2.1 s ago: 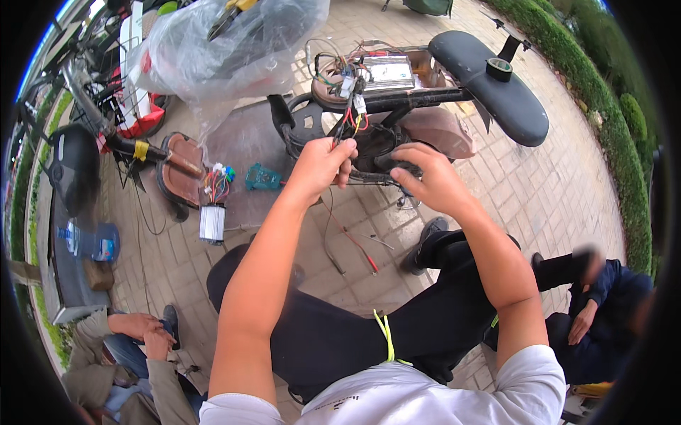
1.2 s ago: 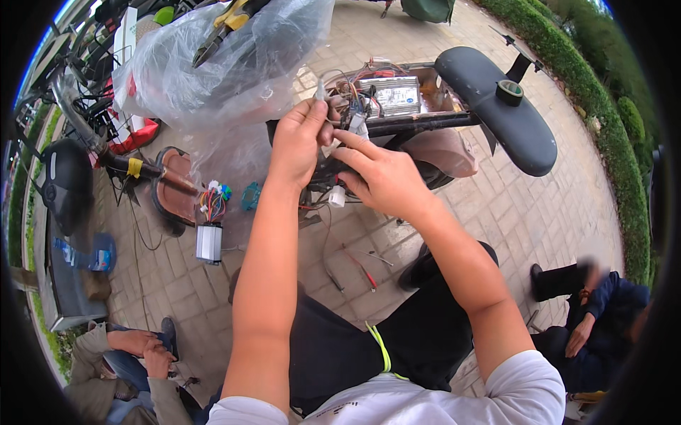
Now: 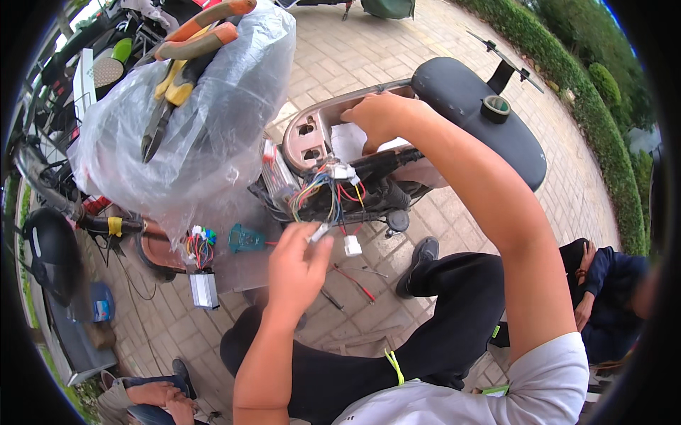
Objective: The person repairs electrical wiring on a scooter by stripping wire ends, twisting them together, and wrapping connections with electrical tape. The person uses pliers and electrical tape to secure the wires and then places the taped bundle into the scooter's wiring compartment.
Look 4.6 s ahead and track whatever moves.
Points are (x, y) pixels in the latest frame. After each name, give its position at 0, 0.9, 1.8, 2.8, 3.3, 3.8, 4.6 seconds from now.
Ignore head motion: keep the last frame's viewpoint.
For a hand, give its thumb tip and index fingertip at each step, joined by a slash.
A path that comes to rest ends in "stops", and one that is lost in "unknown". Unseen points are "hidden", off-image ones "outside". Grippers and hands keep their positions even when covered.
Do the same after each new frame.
multicolored wire bundle with white connectors: (332, 193) (332, 213) (331, 213) (327, 226) (331, 213) (331, 209) (325, 202)
silver controller box: (281, 183) (284, 195) (283, 195) (280, 197) (281, 201) (285, 198) (316, 240)
white foam sheet: (364, 139) (394, 135) (391, 121) stops
left hand: (328, 238)/(320, 230) (319, 259)/(309, 252) (310, 262)/(306, 251) (296, 284)/(308, 256) (308, 271)/(312, 250) (315, 265)/(312, 240) (309, 247)/(317, 249)
right hand: (370, 149)/(357, 125) (398, 131)/(393, 117) (366, 106)/(363, 100) (350, 168)/(348, 164) (352, 163)/(351, 159) (361, 146)/(356, 143) (350, 80)/(349, 77)

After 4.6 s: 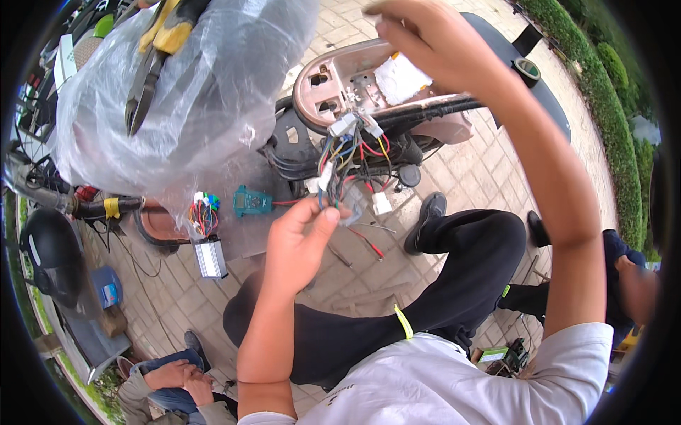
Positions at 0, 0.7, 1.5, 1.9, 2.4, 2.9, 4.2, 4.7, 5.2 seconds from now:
multicolored wire bundle with white connectors: (349, 157) (345, 153) (377, 141) (386, 134) (378, 135) (370, 148) stops
silver controller box: (338, 200) (358, 205) (381, 198) (386, 193) (374, 189) hidden (365, 193) stops
left hand: (333, 208)/(339, 210) (311, 185)/(324, 186) (302, 169)/(311, 169) (339, 183)/(340, 150) (345, 199)/(344, 188) (368, 193)/(372, 178) (29, 144)/(28, 140) (25, 142)/(31, 134) (28, 140)/(35, 132)
right hand: (383, 23)/(379, 20) (391, 181)/(389, 173) (424, 148)/(418, 164) (430, 149)/(424, 166) (411, 162)/(412, 178) (382, 215)/(372, 192) (389, 205)/(377, 184) stops

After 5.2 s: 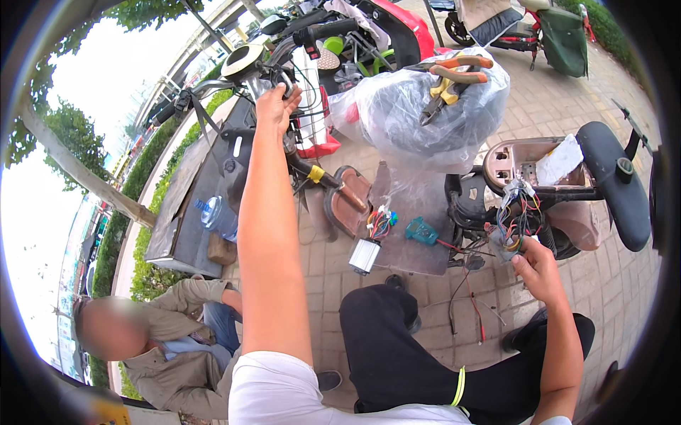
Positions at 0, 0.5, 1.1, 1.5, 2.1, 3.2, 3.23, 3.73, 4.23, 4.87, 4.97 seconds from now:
silver controller box: (503, 244) (509, 241) (508, 246) (507, 248) (505, 247) hidden hidden (494, 249) (484, 249) hidden hidden
orange-handled pliers: (449, 68) hidden hidden hidden hidden hidden hidden hidden hidden (453, 63) (454, 45)
left hand: (281, 84)/(287, 85) (342, 142)/(349, 140) (491, 223)/(492, 212) (508, 228)/(509, 219) (501, 234)/(500, 230) (509, 226)/(509, 229) (509, 226)/(509, 229) (494, 221)/(499, 220) (484, 223)/(484, 219) (499, 237)/(499, 227) (495, 239)/(493, 227)
right hand: (513, 257)/(512, 242) (523, 248)/(519, 242) (524, 257)/(518, 242) (507, 269)/(514, 247) (520, 243)/(524, 234) (508, 246)/(514, 241) (508, 246)/(513, 241) (543, 237)/(538, 231) (600, 246)/(596, 242) (452, 66)/(478, 61) (457, 40)/(483, 42)

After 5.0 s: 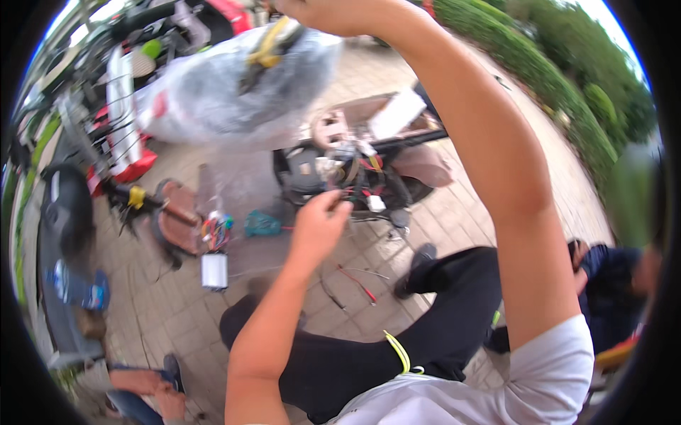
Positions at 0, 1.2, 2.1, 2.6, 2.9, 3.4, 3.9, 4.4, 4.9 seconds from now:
orange-handled pliers: (279, 5) (379, 251) stops
yellow and black cutting pliers: (266, 52) (266, 52) (400, 227) (371, 217) (370, 215) (366, 212) (363, 210) stops
left hand: (345, 205)/(338, 195) (341, 199)/(338, 196) (337, 197)/(334, 190) (337, 198)/(332, 191) (335, 200)/(332, 193) (333, 204)/(333, 197) (333, 199)/(329, 193) (331, 200)/(327, 197) (329, 201)/(326, 197)
right hand: outside/(314, 2) (400, 179)/(407, 166) (410, 255)/(398, 236) (383, 246)/(370, 237) (390, 242)/(369, 232) (384, 238)/(368, 227) (385, 237)/(366, 227) (380, 236)/(365, 227) (355, 235)/(363, 226)

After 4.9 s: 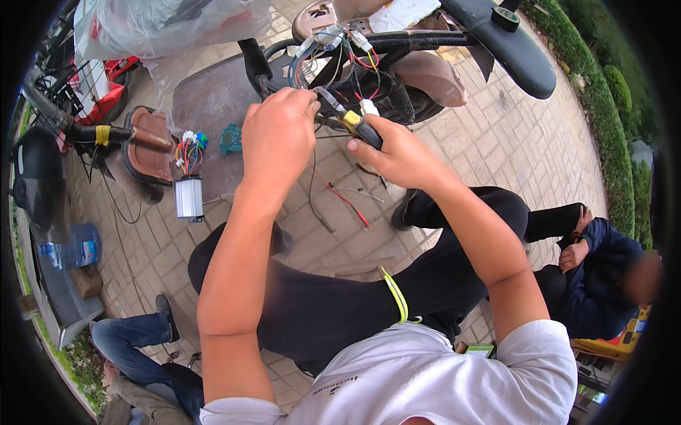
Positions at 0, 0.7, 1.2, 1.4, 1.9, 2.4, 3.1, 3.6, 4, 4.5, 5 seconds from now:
yellow and black cutting pliers: (352, 120) (348, 123) (348, 132) (375, 149) (402, 126) (389, 112) (369, 108) (371, 108) (370, 108) stops
left hand: (313, 106)/(310, 100) (319, 106)/(312, 102) (315, 103)/(307, 95) (321, 118)/(297, 87) (357, 112)/(343, 91) (345, 98)/(343, 92) (334, 98)/(328, 80) (332, 97)/(339, 80) (332, 101)/(337, 84) (337, 101)/(339, 85) (335, 106)/(318, 86)
right hand: (347, 150)/(358, 139) (355, 156)/(356, 151) (349, 162)/(351, 154) (369, 176)/(384, 166) (403, 151)/(415, 154) (420, 143)/(407, 137) (403, 142)/(385, 137) (407, 148)/(379, 141) (402, 143)/(382, 135) (384, 141)/(371, 138) (368, 138)/(383, 134)

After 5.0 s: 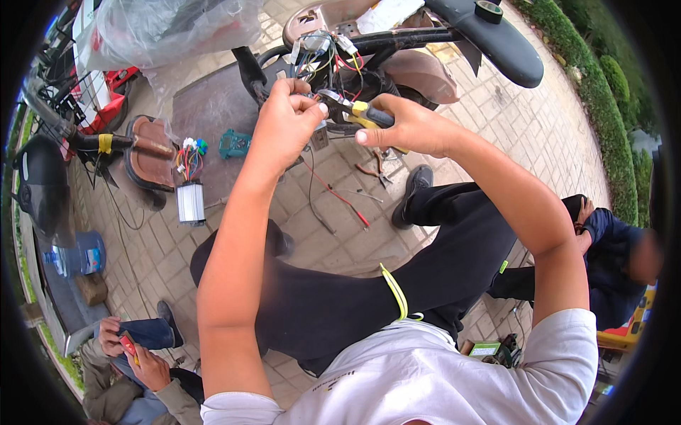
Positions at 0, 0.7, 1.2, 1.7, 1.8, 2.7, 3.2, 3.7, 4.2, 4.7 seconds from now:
silver controller box: (319, 134) (319, 134) (319, 134) (337, 114) (335, 116) (304, 106) (291, 103) stops
yellow and black cutting pliers: (359, 112) (360, 126) (411, 152) (383, 126) (387, 121) (370, 121) (352, 141) (342, 139) stops
left hand: (324, 106)/(308, 88) (315, 110)/(299, 94) (278, 107)/(277, 107) (306, 74)/(305, 65) (312, 77)/(309, 66) (312, 110)/(318, 109) (302, 125)/(297, 116) (303, 132)/(301, 120) (300, 132)/(296, 125) (304, 125)/(301, 116)
right hand: (357, 135)/(373, 132) (368, 151)/(377, 147) (396, 168)/(402, 166) (383, 141)/(391, 127) (384, 134)/(392, 123) (385, 148)/(388, 142) (375, 171)/(361, 166) (367, 170)/(356, 166) (361, 170)/(347, 159) (350, 178)/(338, 162)

